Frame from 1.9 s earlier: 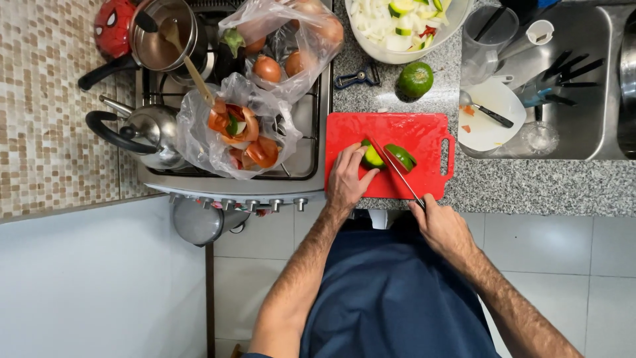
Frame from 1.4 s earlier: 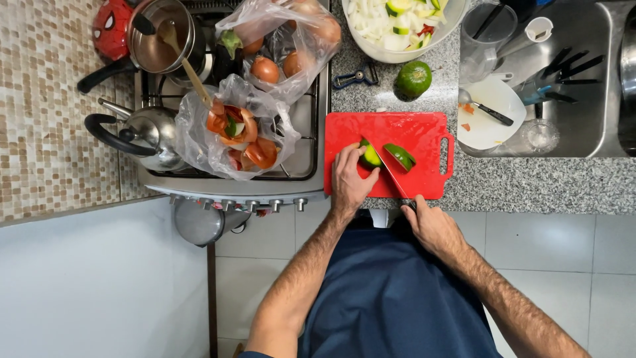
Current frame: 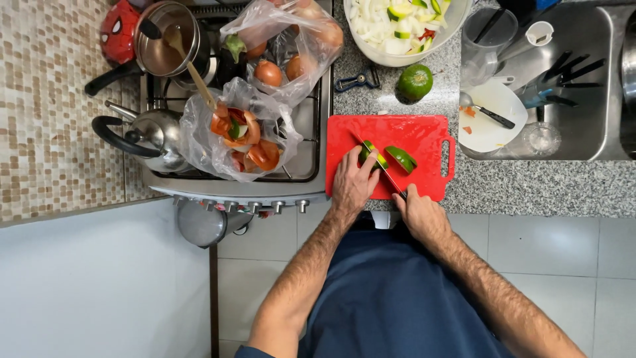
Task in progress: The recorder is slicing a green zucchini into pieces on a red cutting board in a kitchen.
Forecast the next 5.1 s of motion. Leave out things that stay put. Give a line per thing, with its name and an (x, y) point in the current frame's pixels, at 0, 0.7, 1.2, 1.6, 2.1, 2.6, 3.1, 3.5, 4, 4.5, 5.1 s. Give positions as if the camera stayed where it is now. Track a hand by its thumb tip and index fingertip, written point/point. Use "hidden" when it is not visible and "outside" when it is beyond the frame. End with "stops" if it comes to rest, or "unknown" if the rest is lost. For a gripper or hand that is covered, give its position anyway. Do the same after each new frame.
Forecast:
black-handled kitchen knife: (389, 176) (405, 191) (398, 187) (387, 180) (411, 206) (407, 200) (421, 200) (426, 202) (437, 231) (422, 216) (402, 206)
left hand: (378, 169)/(377, 150) (377, 166)/(365, 153) (374, 167)/(365, 154) (374, 167)/(371, 150) (376, 167)/(368, 150) (376, 172)/(362, 156) (368, 164)/(366, 159) (370, 166)/(367, 165) (353, 184)/(353, 180) stops
right hand: (396, 198)/(409, 200) (414, 216)/(425, 221) (404, 206)/(418, 211) (396, 201)/(411, 205) (428, 237)/(441, 242) (417, 227)/(426, 229) (432, 230)/(440, 233) (438, 233)/(446, 235) (442, 246)/(458, 241) (427, 226)/(440, 224) (419, 223)/(430, 217)

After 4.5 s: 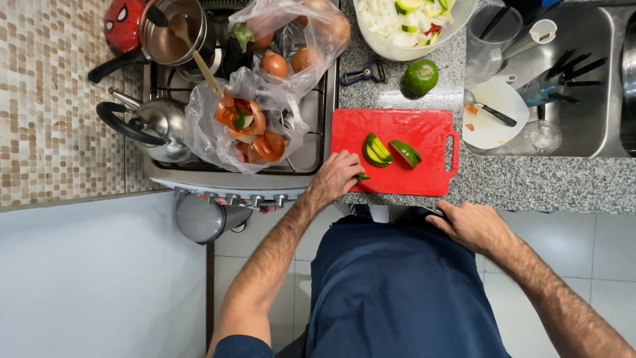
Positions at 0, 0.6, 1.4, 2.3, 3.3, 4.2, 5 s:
black-handled kitchen knife: (427, 210) (408, 201) (468, 204) (464, 212) (409, 193) (401, 194) (415, 210)
thin zucchini end slice: (363, 177) (362, 178) (377, 100) hidden hidden hidden hidden
left hand: (357, 181)/(358, 176) (357, 181)/(356, 177) (376, 102)/(377, 97) (379, 101)/(393, 90) (374, 167)/(369, 158) (375, 166)/(369, 159) (372, 172)/(367, 160)
right hand: (433, 220)/(445, 218) (425, 218)/(436, 212) (491, 238)/(503, 246) (481, 247)/(493, 257) (418, 215)/(427, 218) (409, 213)/(420, 217) (431, 234)/(442, 236)

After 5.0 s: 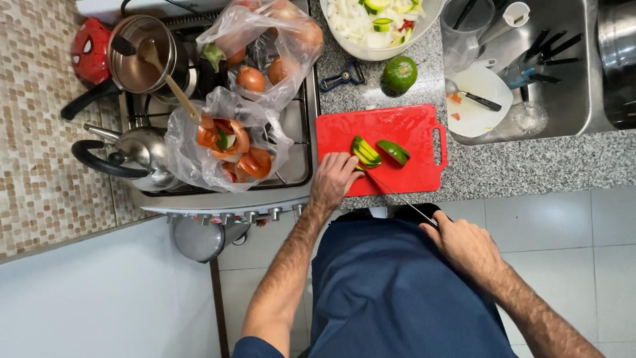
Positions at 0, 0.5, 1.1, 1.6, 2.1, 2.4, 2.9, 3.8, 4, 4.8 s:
black-handled kitchen knife: (409, 205) (451, 203) (440, 198) (403, 192) (398, 194) (396, 192) (447, 201) (475, 195) (480, 197) (506, 178)
green zucchini chunk: (366, 152) (366, 152) (369, 154) (361, 155) (361, 154) (361, 154) (363, 142) (354, 107) (371, 2) hidden
thin zucchini strip: (359, 168) (367, 35) hidden hidden hidden hidden hidden hidden hidden hidden
left hand: (362, 171)/(356, 160) (369, 37)/(360, 37) (361, 157)/(363, 144) (365, 167)/(353, 154) (362, 166)/(353, 159) (361, 165)/(353, 158) (368, 146)/(361, 136) (361, 126)/(364, 111) (375, 26)/outside (369, 134)/(367, 133)
right hand: (428, 228)/(439, 228) (466, 229)/(479, 236) (459, 233)/(468, 233) (410, 214)/(420, 218) (408, 217)/(419, 222) (406, 213)/(423, 219) (463, 236)/(478, 245) (484, 232)/(495, 239) (488, 232)/(499, 241) (516, 221)/(525, 228)

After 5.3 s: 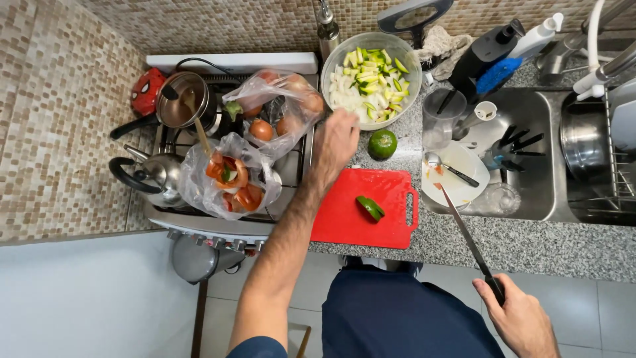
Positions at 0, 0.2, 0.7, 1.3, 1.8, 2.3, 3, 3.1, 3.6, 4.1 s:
black-handled kitchen knife: (471, 245) (472, 246) (479, 243) (461, 259) (437, 258) (426, 257) (450, 265) (436, 254) (421, 235) (415, 230)
dark green zucchini wedge: (371, 207) (371, 207) (371, 207) (371, 207) (362, 227) (361, 226) (378, 209) (377, 206) stops
left hand: (355, 123)/(356, 121) (357, 168)/(354, 164) (358, 162)/(356, 159) (356, 200)/(371, 182) (358, 241)/(361, 219) (362, 234)/(361, 223) (374, 205)/(372, 196) (378, 212)/(370, 203) (379, 209)/(376, 206) (379, 210)/(376, 207)
right hand: (479, 285)/(488, 292) (479, 284)/(489, 293) (487, 286)/(496, 300) (474, 291)/(484, 300) (446, 289)/(462, 288) (433, 284)/(451, 286) (460, 292)/(470, 300) (443, 279)/(452, 284) (430, 254)/(441, 261) (431, 247)/(445, 251)

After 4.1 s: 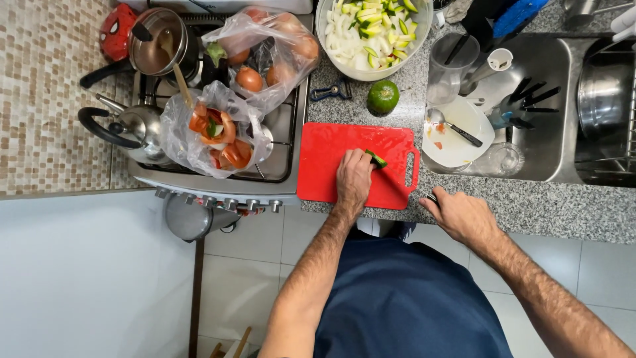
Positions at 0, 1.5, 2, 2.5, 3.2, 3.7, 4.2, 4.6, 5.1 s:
black-handled kitchen knife: (409, 185) (424, 201) (431, 201) (427, 204) (394, 193) (398, 211) (399, 189) (394, 193) (388, 191)
dark green zucchini wedge: (376, 159) (369, 157) (375, 160) (378, 158) (377, 148) (378, 145) stops
left hand: (373, 165)/(370, 162) (371, 164)/(365, 163) (373, 153)/(377, 150) (372, 160)/(368, 156) (372, 157)/(367, 151) (372, 152)/(366, 145) (369, 145)/(368, 136) (372, 147)/(375, 139) (373, 156)/(376, 144)
right hand: (425, 201)/(439, 205) (442, 223)/(460, 229) (445, 224)/(456, 232) (435, 228)/(445, 239) (398, 217)/(407, 223) (402, 241)/(412, 250) (409, 206)/(402, 227) (403, 204)/(397, 223) (396, 202)/(389, 219)

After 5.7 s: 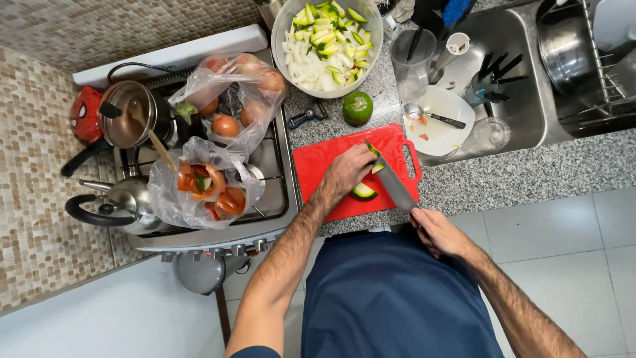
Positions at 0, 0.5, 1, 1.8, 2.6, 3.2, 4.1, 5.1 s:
black-handled kitchen knife: (402, 197) (392, 101) (429, 155) (411, 207) (422, 210) (398, 102) (424, 227) (408, 219)
dark green zucchini wedge: (373, 152) (356, 47) hidden hidden hidden hidden hidden hidden
left hand: (372, 167)/(375, 160) (340, 56)/(361, 33) (350, 95)/(355, 90) (366, 172)/(365, 164) (366, 167)/(369, 160) (308, 66)/(318, 53) (349, 203)/(356, 187) (361, 198)/(365, 186)
right hand: (419, 209)/(417, 229) (398, 91)/(392, 117) (440, 159)/(435, 186) (427, 217)/(429, 237) (436, 217)/(438, 237) (404, 112)/(407, 136) (449, 251)/(463, 248) (416, 232)/(427, 227)

